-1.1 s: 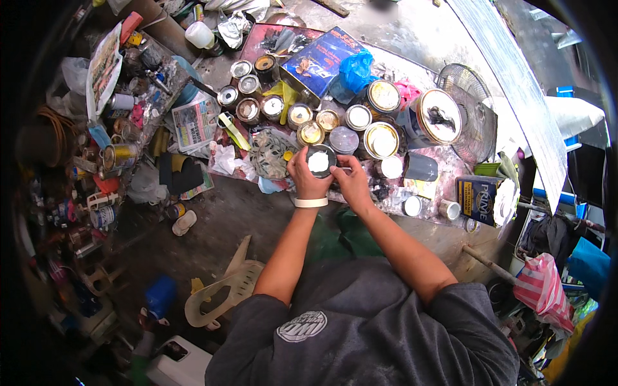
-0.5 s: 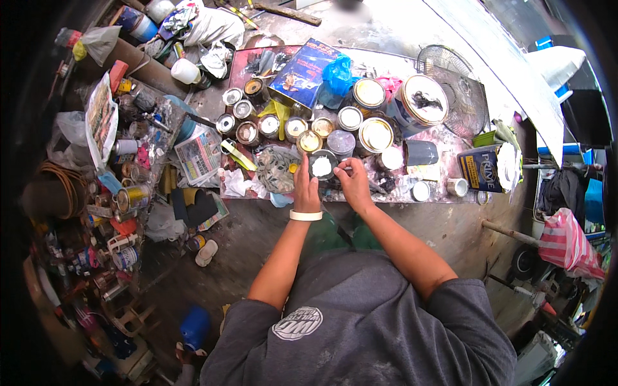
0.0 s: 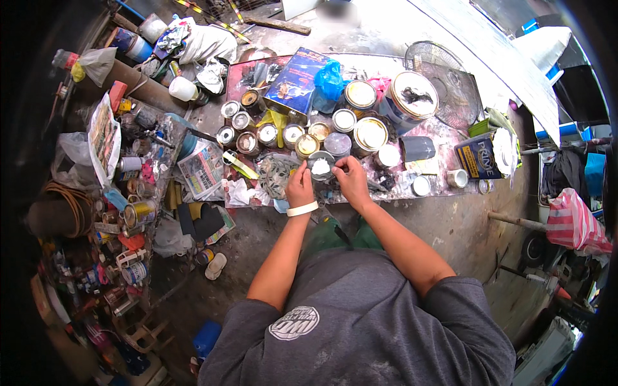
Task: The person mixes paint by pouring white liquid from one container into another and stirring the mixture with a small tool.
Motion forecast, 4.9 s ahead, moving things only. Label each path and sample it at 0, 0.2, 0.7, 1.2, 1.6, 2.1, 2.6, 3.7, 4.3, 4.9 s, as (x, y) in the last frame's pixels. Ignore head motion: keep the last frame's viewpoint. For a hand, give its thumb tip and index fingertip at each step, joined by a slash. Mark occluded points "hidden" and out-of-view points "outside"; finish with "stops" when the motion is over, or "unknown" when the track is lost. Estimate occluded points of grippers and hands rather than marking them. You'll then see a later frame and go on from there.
spray gun with round paint cup: (321, 168) (321, 168) (321, 168) (321, 168) (321, 168) (321, 168) (321, 168) (321, 168) (321, 168) (337, 159)
left hand: (307, 170)/(304, 162) (307, 168)/(304, 162) (307, 165)/(304, 164) (305, 166)/(302, 164) (303, 164)/(304, 157) (302, 161)/(305, 155) (302, 163)/(306, 159) (315, 158)/(310, 154) (278, 175)/(273, 170) (354, 170)/(339, 187)
right hand: (335, 168)/(340, 167) (335, 168)/(339, 166) (336, 167)/(339, 165) (339, 168)/(338, 163) (340, 166)/(338, 162) (342, 160)/(338, 156) (345, 162)/(341, 158) (321, 167)/(322, 161) (327, 160)/(328, 158) (329, 167)/(327, 161)

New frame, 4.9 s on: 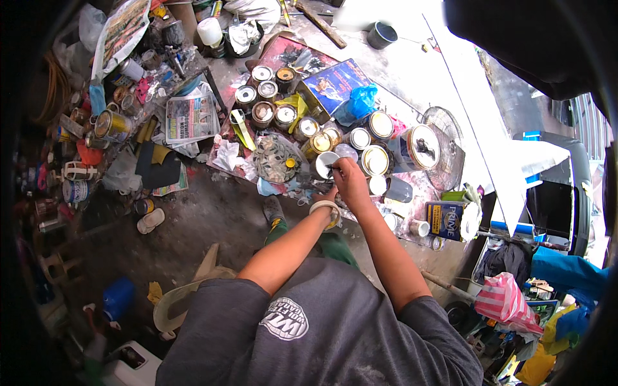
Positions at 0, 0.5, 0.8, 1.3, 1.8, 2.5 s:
thin mesh paint strainer cloth: (332, 168) (330, 171) (326, 176) (312, 173) (299, 162) (306, 142)
spray gun with round paint cup: (325, 169) (321, 171) (316, 173) (311, 173) (301, 166) (269, 173)
left hand: (339, 185)/(314, 194) (326, 181)/(315, 184) (319, 192)/(310, 191) (309, 194)/(290, 190) (295, 184)/(274, 178) (266, 191)/(249, 186)
right hand: (335, 171)/(336, 166) (336, 172)/(334, 167) (331, 177)/(331, 172) (320, 175)/(319, 170) (306, 164)/(305, 157) (310, 142)/(308, 138)

